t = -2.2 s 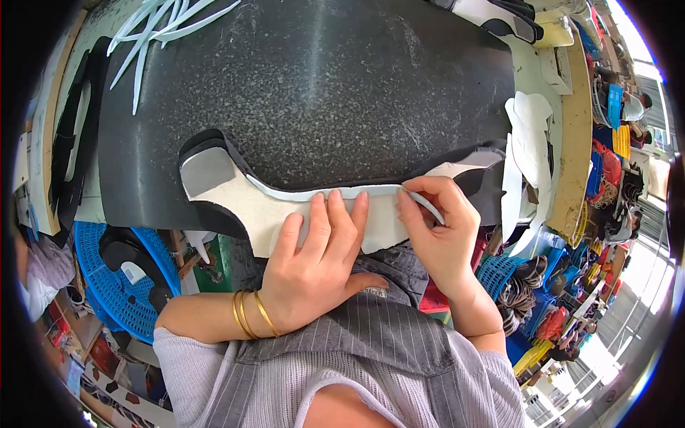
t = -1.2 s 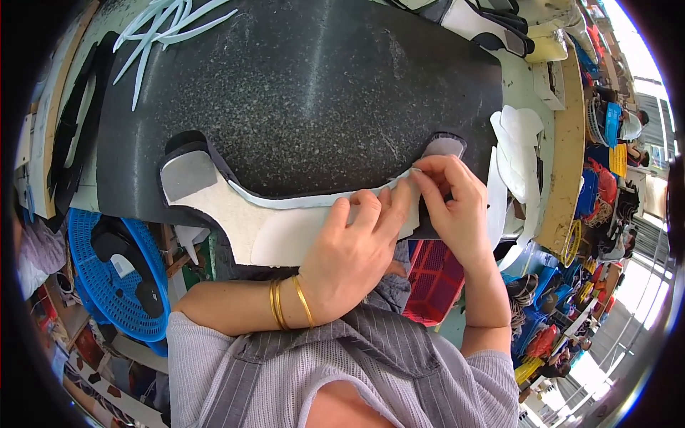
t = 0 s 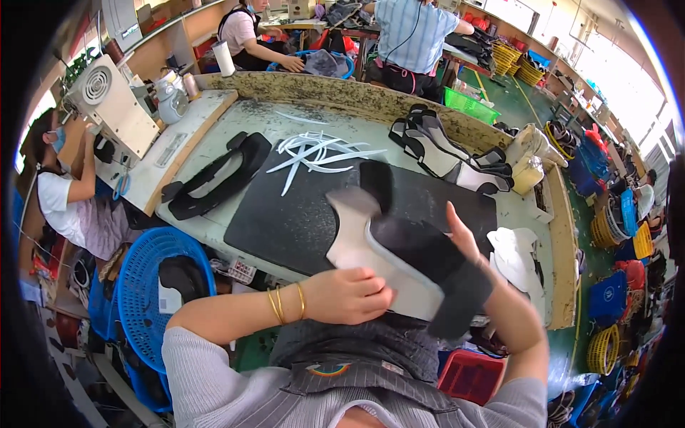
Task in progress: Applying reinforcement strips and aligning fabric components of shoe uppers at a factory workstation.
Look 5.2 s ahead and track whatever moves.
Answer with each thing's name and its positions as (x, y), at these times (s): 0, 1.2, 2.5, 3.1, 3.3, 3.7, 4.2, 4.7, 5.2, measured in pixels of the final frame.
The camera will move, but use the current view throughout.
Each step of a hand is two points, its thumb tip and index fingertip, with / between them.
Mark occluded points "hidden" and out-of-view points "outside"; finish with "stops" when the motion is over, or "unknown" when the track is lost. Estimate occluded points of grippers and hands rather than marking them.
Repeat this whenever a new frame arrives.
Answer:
black and cream shoe upper: (398, 270) (374, 283) (374, 284) (375, 282) (377, 281) (381, 284) (381, 292) stops
left hand: (372, 301)/(392, 291) (359, 282)/(366, 269) (390, 312)/(395, 291) (416, 279)/(415, 272) (418, 277)/(415, 274) (410, 307)/(423, 288) (416, 310)/(430, 289) (417, 313)/(428, 298) (419, 308)/(431, 284)
right hand: (437, 224)/(399, 243) (397, 294)/(392, 272) (426, 335)/(418, 328) (419, 310)/(421, 285) (420, 305)/(424, 284) (451, 272)/(442, 280) (438, 276)/(444, 272) (437, 272)/(439, 272) (440, 274)/(446, 270)

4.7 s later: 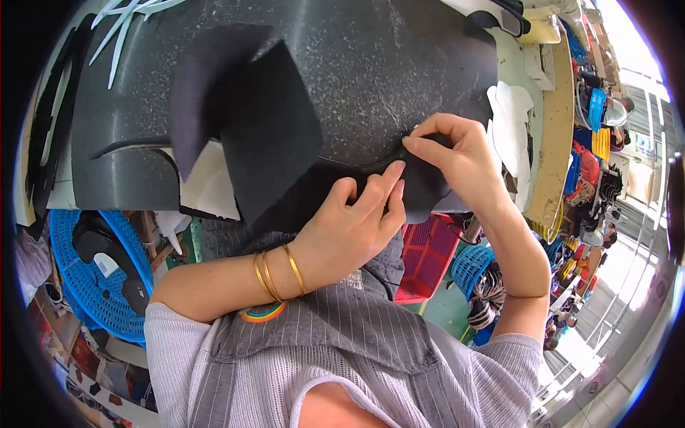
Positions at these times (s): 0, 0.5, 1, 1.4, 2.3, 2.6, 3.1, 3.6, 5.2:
black and cream shoe upper: (323, 190) (318, 190) (304, 190) (302, 179) (328, 176) (306, 183) (310, 179) (310, 179) (307, 174)
left hand: (375, 214)/(392, 190) (379, 206)/(396, 166) (381, 214)/(407, 154) (290, 221)/(308, 210) (212, 155)/(196, 134) (192, 133)/(186, 126) (203, 101)/(198, 118) (197, 131)/(189, 120) (254, 227)/(239, 164)
right hand: (407, 146)/(408, 142) (410, 146)/(421, 140) (423, 128)/(438, 125) (379, 226)/(358, 198) (258, 188)/(259, 156) (256, 198)/(227, 156) (235, 209)/(210, 146) (229, 202)/(209, 146) (290, 224)/(266, 205)

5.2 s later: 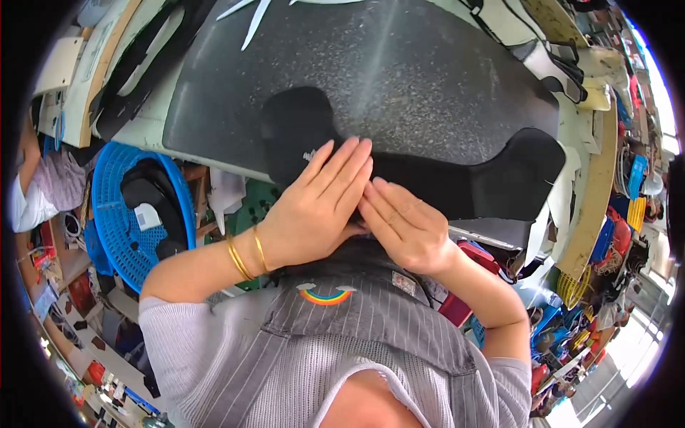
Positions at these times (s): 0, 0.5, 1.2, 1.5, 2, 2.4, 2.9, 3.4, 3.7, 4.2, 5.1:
black and cream shoe upper: (412, 182) (410, 182) (157, 47) (138, 53) stops
black and cream shoe upper: (527, 53) (527, 53) (527, 53) (527, 53) (515, 37) (519, 115) (401, 148) stops
white notched reinforcement piece: (565, 193) (565, 193) (565, 193) (565, 193) (565, 193) (565, 193) (565, 193) (542, 176) (602, 183) (542, 236) (421, 169)
left hand: (346, 217)/(359, 157) (381, 213)/(410, 195) (123, 57)/(128, 39) (429, 17)/outside (501, 29)/(505, 9) (510, 82)/(507, 55) (438, 120)/(463, 105) (523, 199)/(534, 175) (535, 196)/(544, 169) (511, 242)/(519, 224) (363, 156)/(363, 130)
right hand: (383, 222)/(370, 199) (452, 216)/(458, 182) (497, 135)/(506, 119) (511, 62)/(530, 45) (518, 54)/(536, 46) (541, 143)/(565, 124) (536, 222)/(544, 216) (530, 139)/(538, 141) (620, 200)/(615, 195) (514, 248)/(562, 231) (454, 166)/(453, 133)

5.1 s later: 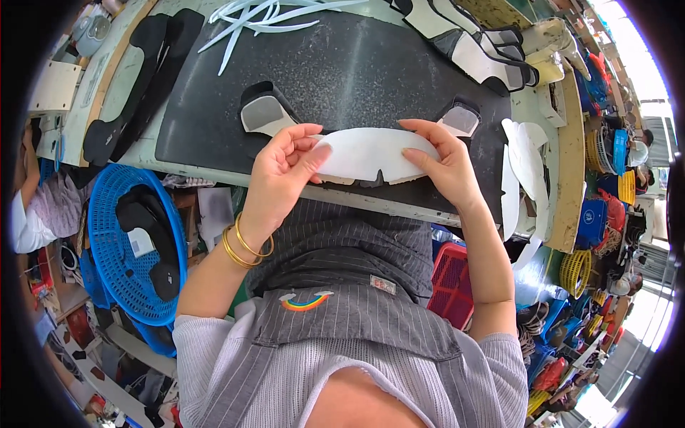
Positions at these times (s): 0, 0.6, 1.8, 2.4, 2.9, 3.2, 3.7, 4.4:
black and cream shoe upper: (366, 180) (365, 155) (370, 150) (362, 165) (366, 173) (372, 174) (370, 188) (371, 181)
white notched reinforcement piece: (372, 153) (368, 157) (372, 137) (364, 166) (375, 167) (376, 167) (351, 192) hidden
light blue foam strip: hidden hidden hidden hidden (296, 4) (325, 28) (387, 200) (354, 201)
left hand: (319, 145)/(321, 129) (322, 174)/(331, 156) (336, 143)/(360, 117) (328, 183)/(346, 168) (353, 210)/(362, 187) (363, 213)/(373, 186) (327, 205)/(327, 181) (319, 205)/(320, 173)
right hand: (407, 151)/(402, 124) (398, 157)/(390, 135) (395, 148)/(392, 123) (389, 191)/(379, 163) (337, 20)/(333, 17) (370, 33)/(369, 26) (356, 181)/(356, 170) (344, 182)/(351, 174)

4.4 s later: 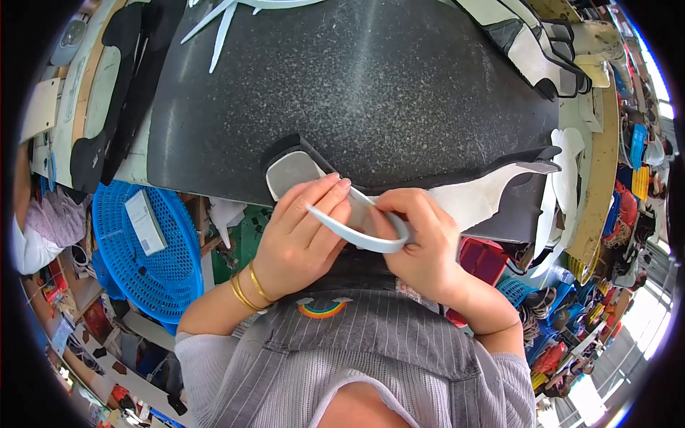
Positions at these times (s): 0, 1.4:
light blue foam strip: (394, 244) (421, 187)
left hand: (348, 230)/(350, 200) (463, 265)/(466, 192)
right hand: (380, 210)/(390, 206) (480, 185)/(487, 177)

